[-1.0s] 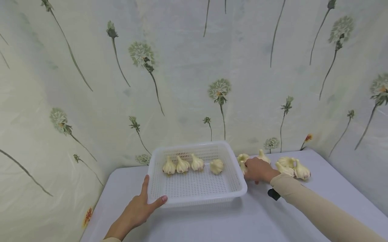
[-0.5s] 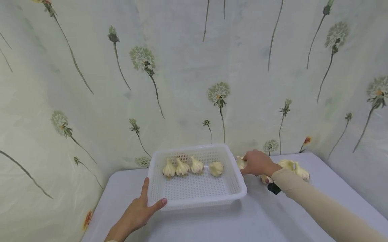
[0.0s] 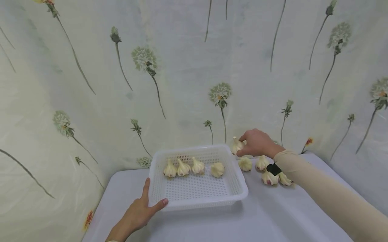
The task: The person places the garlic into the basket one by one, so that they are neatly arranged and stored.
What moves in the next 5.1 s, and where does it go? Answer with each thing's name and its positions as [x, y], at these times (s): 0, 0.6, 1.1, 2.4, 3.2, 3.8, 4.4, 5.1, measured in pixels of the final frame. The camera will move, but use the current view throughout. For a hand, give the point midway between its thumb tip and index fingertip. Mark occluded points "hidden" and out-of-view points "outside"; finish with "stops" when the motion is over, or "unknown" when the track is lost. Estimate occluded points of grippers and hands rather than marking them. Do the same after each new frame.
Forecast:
white garlic bulb: [238, 147] [205, 154] [189, 165] [171, 181] stops
right hand: [244, 147] [213, 153] [196, 164] [181, 181] [202, 166] [246, 152] [248, 162] [247, 162]

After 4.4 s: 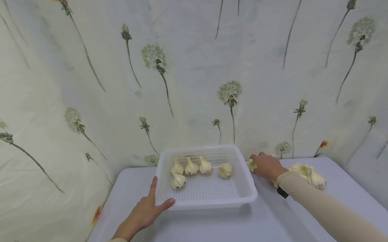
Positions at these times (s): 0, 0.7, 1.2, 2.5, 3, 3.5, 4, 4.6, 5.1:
white garlic bulb: [252, 165] [251, 164] [251, 164] [235, 145] [217, 151] [196, 172] [195, 177] [193, 178] [192, 182]
right hand: [257, 164] [256, 163] [256, 164] [242, 146] [222, 151] [203, 171] [203, 177] stops

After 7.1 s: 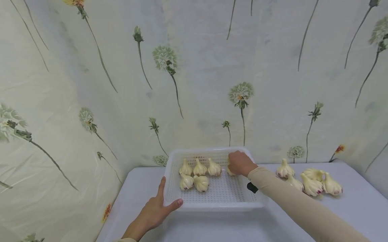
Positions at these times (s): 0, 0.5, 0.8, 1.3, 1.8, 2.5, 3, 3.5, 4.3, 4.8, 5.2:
white garlic bulb: [294, 183] [294, 183] [294, 183] [294, 183] [294, 183] [294, 183] [292, 186] [292, 188] [289, 173] [274, 160] [248, 158]
right hand: [238, 164] [234, 166] [235, 167] [236, 160] [264, 155] [296, 179] [295, 182] [292, 184] [292, 177] [274, 161] [252, 160]

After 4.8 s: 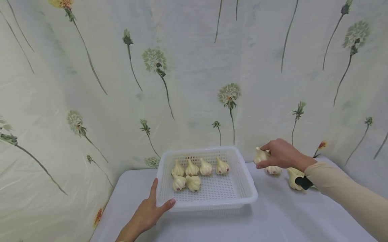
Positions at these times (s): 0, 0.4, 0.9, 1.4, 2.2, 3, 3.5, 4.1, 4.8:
white garlic bulb: [261, 157] [238, 156] [218, 164] [209, 170] [208, 179] stops
right hand: [262, 158] [241, 158] [223, 164] [217, 173] [219, 180] [219, 181] [229, 161] [271, 154] [302, 175]

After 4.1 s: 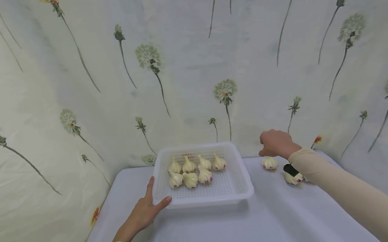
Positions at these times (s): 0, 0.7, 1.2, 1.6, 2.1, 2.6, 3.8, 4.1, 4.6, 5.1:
white garlic bulb: [293, 178] [293, 178] [290, 175] [291, 176] [291, 176] [290, 174] [250, 146] [238, 149] [221, 156] [219, 165]
right hand: [267, 150] [298, 170] [295, 171] [296, 174] [295, 177] [294, 175] [255, 147] [245, 153] [230, 161] [230, 168]

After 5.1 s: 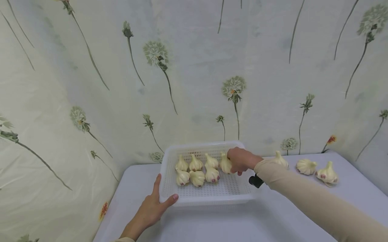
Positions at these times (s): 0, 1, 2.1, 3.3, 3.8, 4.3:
white garlic bulb: [226, 165] [227, 174] stops

